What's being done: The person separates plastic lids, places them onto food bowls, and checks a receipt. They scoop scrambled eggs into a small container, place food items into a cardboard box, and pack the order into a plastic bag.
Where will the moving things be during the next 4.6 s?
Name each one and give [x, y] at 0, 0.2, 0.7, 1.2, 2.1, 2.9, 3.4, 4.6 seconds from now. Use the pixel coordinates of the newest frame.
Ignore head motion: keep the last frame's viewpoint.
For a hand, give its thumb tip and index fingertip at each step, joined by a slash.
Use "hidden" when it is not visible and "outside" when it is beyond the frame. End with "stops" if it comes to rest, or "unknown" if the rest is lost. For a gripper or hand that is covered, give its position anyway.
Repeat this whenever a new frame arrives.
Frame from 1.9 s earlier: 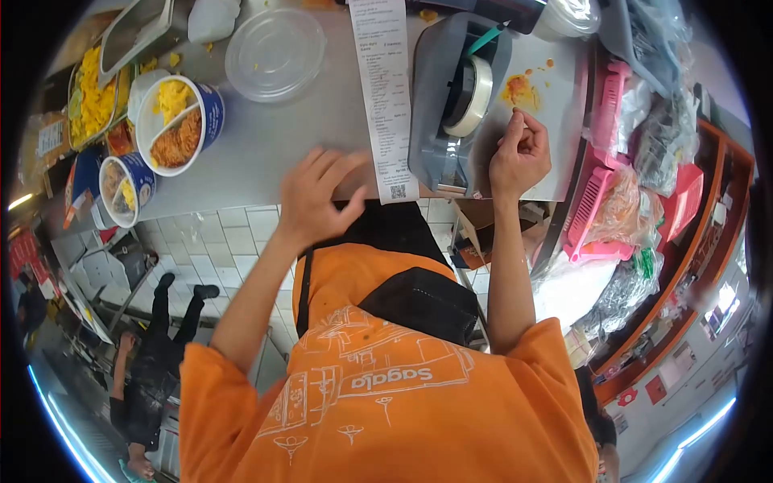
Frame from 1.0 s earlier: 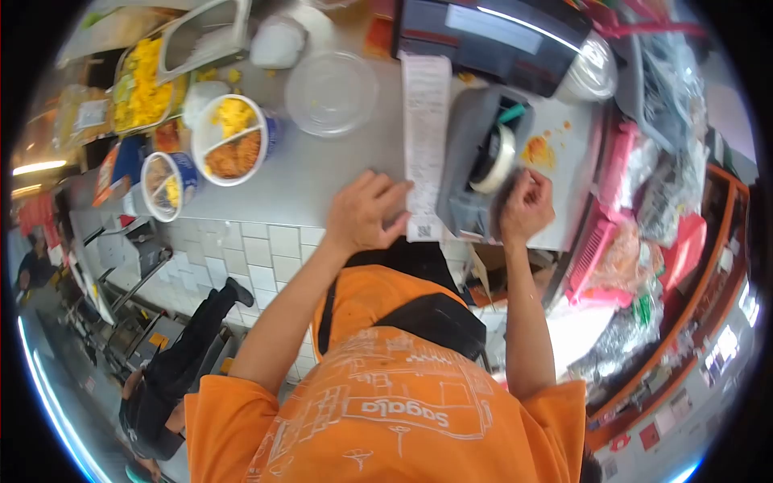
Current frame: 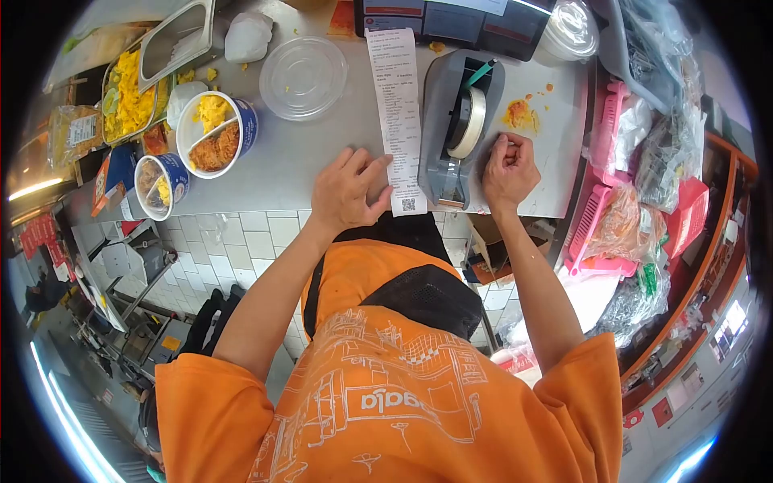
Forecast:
left hand: [387, 189]/[390, 161] [387, 189]/[388, 159] [387, 190]/[389, 155] [387, 187]/[389, 160] [387, 187]/[387, 152] [386, 187]/[385, 150] [387, 187]/[388, 145] [390, 194]/[386, 155]

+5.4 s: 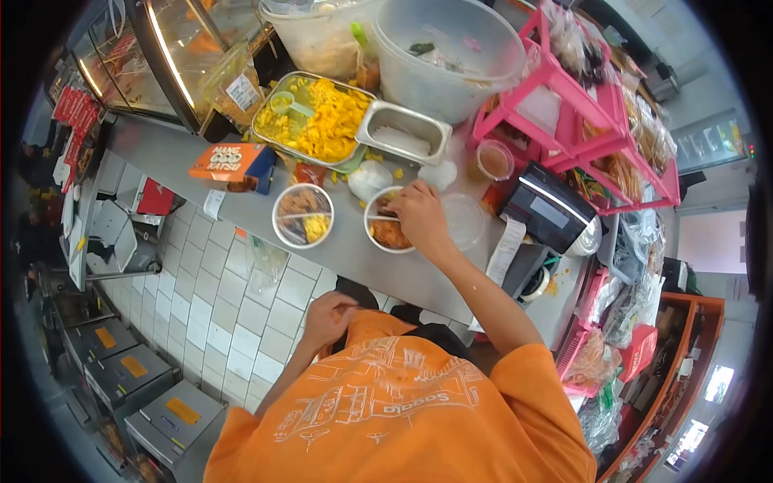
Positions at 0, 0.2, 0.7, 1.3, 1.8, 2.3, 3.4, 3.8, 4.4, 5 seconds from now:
paper bowl of fried chicken and egg: [390, 221] [390, 221] [390, 221] [390, 221] [390, 221] [390, 221] [399, 220] [403, 239] [410, 244] [446, 271]
clear round plastic lid: [463, 221] [463, 221] [450, 220] [409, 293] [359, 361] [353, 404] [400, 218] [403, 238] [411, 243] [446, 271]
clear round plastic lid: hidden hidden hidden [421, 288] [359, 344] [349, 391] [465, 210] stops
small sauce sachet: [388, 208] [385, 208] [392, 207] [392, 207] [392, 207] [392, 207] [392, 207] [398, 231] [417, 246] [437, 264]
left hand: [350, 308]/[352, 304] [272, 266]/[275, 262] [258, 255]/[260, 252] [386, 294]/[392, 268] [408, 320]/[402, 322] [399, 348]/[406, 355] [390, 255]/[400, 230] [402, 258]/[386, 220] [430, 274]/[442, 246] [409, 280]/[386, 256]
right hand: [399, 208]/[391, 207] [390, 208]/[382, 206] [447, 245]/[452, 190] [373, 354]/[440, 235] [401, 360]/[411, 321] [405, 366]/[411, 355] [428, 230]/[434, 215] [427, 251]/[437, 225] [511, 310]/[514, 303] [513, 328]/[539, 322]

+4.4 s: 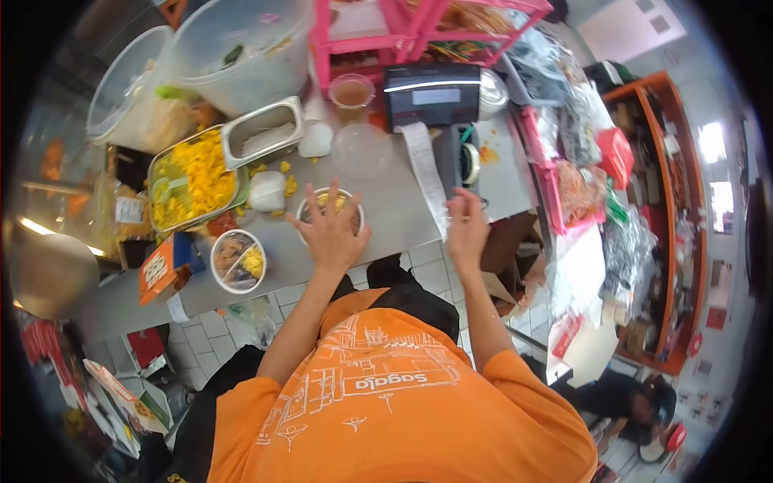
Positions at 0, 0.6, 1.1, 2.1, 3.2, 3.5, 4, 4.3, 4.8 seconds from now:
paper bowl of fried chicken and egg: [330, 215] [373, 213] [366, 212] [370, 229] hidden hidden hidden hidden hidden
paper bowl of sliced meat and egg: [238, 261] [238, 261] [252, 252] [381, 242] hidden hidden hidden hidden hidden
clear round plastic lid: [330, 214] [373, 213] [366, 212] [370, 229] hidden hidden hidden hidden hidden
small sauce sachet: [335, 213] [360, 213] [354, 219] hidden hidden hidden hidden hidden hidden
clear plastic bag: hidden hidden hidden hidden [564, 264] [566, 279] [620, 382] [584, 396] [549, 416]
left hand: [366, 225]/[357, 196] [348, 245]/[315, 241] [251, 277]/[242, 275] [363, 215]/[351, 186] [575, 271]/[581, 264] [576, 299]/[597, 291] [561, 292]/[589, 281] [590, 363]/[581, 362] [573, 377]/[563, 391]
right hand: [459, 201]/[457, 193] [473, 215]/[494, 193] [367, 241]/[344, 196] [509, 241]/[512, 229] [562, 263]/[562, 261] [557, 280]/[560, 278] [621, 401]/[622, 396] [601, 440]/[602, 432] [540, 470]/[544, 460]

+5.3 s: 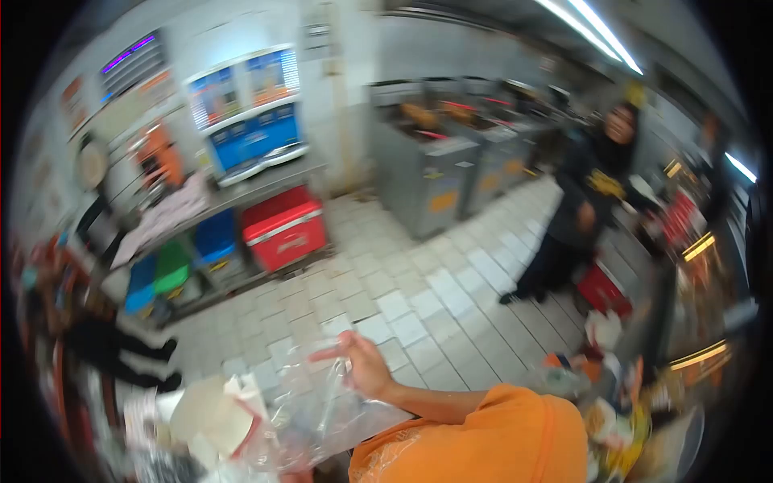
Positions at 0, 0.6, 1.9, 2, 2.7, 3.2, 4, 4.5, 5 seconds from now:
paper bowl of fried chicken and egg: hidden hidden outside outside outside outside [621, 413] [584, 476] [578, 471]
clear round plastic lid: hidden hidden outside outside outside outside outside [569, 477] [565, 467]
clear plastic bag: [312, 411] [317, 457] [587, 450] [589, 445] [579, 438] [566, 437] [610, 411] [586, 445] [596, 444]
left hand: [266, 454]/[270, 432] [348, 472]/[354, 467] [616, 373]/[627, 371] [606, 379]/[620, 379] [543, 471]/[564, 477] [539, 469]/[558, 476] [634, 398]/[641, 400] [601, 408]/[611, 413] [643, 412]/[645, 415]
right hand: [342, 335]/[333, 349] [275, 402]/[263, 398] [586, 482]/[603, 482] outside [551, 472]/outside outside [609, 422]/[605, 420] [571, 456]/[581, 482] [562, 447]/[581, 466]

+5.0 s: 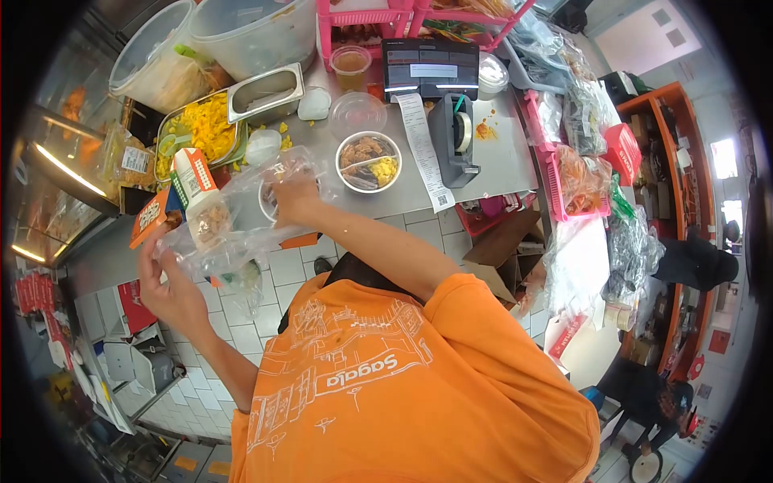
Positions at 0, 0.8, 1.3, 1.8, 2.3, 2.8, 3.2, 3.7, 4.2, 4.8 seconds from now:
paper bowl of fried chicken and egg: [290, 193] [303, 180] [303, 180] hidden hidden hidden hidden hidden hidden hidden
paper bowl of sliced meat and egg: [368, 162] [368, 163] [247, 216] [275, 194] [268, 202] [292, 185] [289, 187] [295, 186] [289, 188] [277, 196]
clear plastic bag: [248, 217] [256, 212] [254, 205] [250, 203] [248, 199] [219, 227] [206, 243] [265, 215] [257, 210] [259, 218]
left hand: [168, 244]/[166, 230] [175, 238]/[160, 213] [190, 233]/[165, 210] [161, 257]/[150, 222] [177, 214]/[150, 160] [199, 276]/[194, 233] [198, 283]/[191, 244] [216, 281]/[191, 249] [250, 235]/[235, 224] [240, 217]/[251, 208]
right hand: [281, 230]/[269, 176] [356, 193]/[345, 146] [245, 243]/[240, 175] [272, 224]/[262, 164] [278, 189]/[265, 169] [284, 237]/[250, 199] [278, 236]/[248, 198] [372, 167]/[364, 143] [325, 174]/[327, 179] [321, 169]/[322, 179]

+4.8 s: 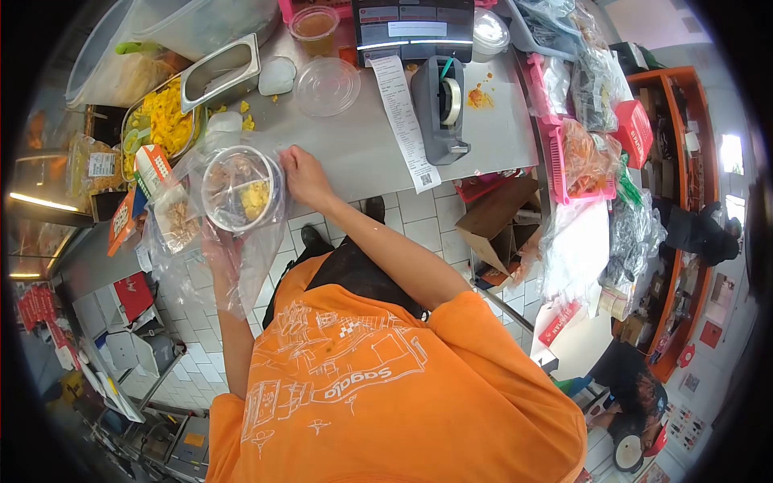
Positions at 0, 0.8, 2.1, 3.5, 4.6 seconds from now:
paper bowl of sliced meat and egg: [238, 188] [242, 194] [242, 194] [363, 172] [543, 90]
clear plastic bag: [220, 217] [233, 191] [199, 209] [380, 147] [573, 68]
left hand: [201, 218]/[214, 202] [190, 227]/[161, 202] [165, 225]/[160, 196] [228, 228]/[208, 174] [424, 141]/[406, 138]
right hand: [284, 152]/[287, 162] [295, 140]/[303, 130] [228, 236]/[211, 187] [407, 136]/[413, 130] [577, 184]/[573, 131]

